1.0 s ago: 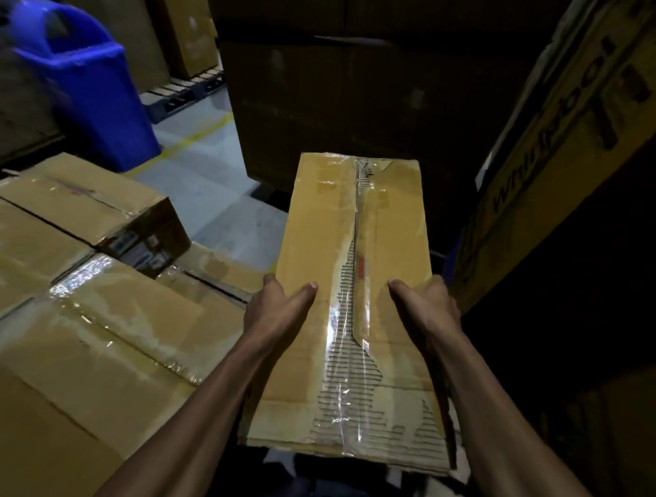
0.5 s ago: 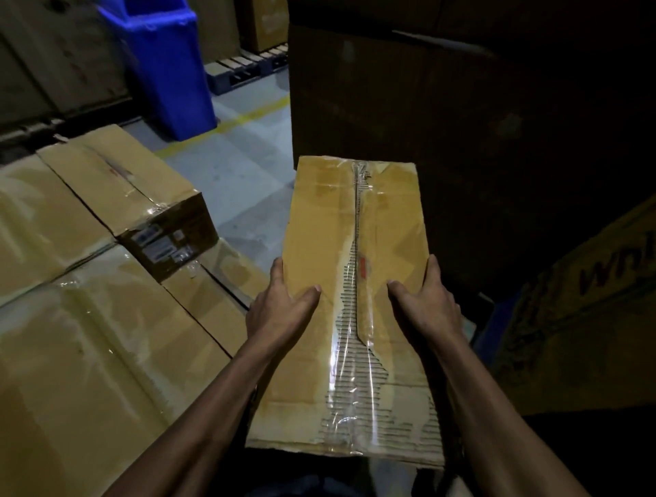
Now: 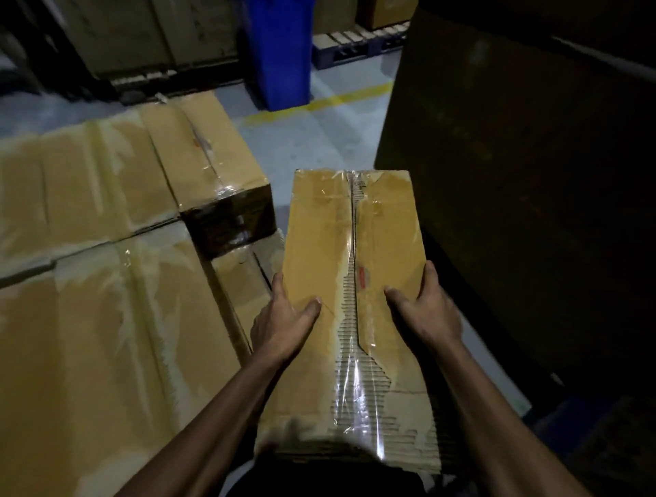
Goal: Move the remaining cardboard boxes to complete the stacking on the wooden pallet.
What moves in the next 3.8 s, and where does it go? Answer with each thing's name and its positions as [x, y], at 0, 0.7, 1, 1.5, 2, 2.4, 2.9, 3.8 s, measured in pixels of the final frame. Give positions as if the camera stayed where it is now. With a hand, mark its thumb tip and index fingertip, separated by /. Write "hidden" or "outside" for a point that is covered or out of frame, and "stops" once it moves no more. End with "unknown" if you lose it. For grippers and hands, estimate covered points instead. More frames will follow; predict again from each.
narrow cardboard box with torn taped seam: [354, 302] [308, 295] [292, 298] [270, 284] [274, 287] [276, 292] [277, 298] [274, 291]
left hand: [322, 295]/[280, 266] [283, 305]/[238, 308] [270, 318]/[224, 318] [255, 300]/[205, 307] [259, 313]/[213, 311] [288, 392]/[239, 368] [272, 413]/[243, 374] [262, 405]/[239, 369]
right hand: [386, 282]/[429, 257] [329, 275]/[348, 254] [314, 284]/[333, 261] [295, 277]/[313, 254] [300, 287]/[316, 257] [324, 355]/[330, 315] [333, 382]/[332, 323] [293, 367]/[291, 330]

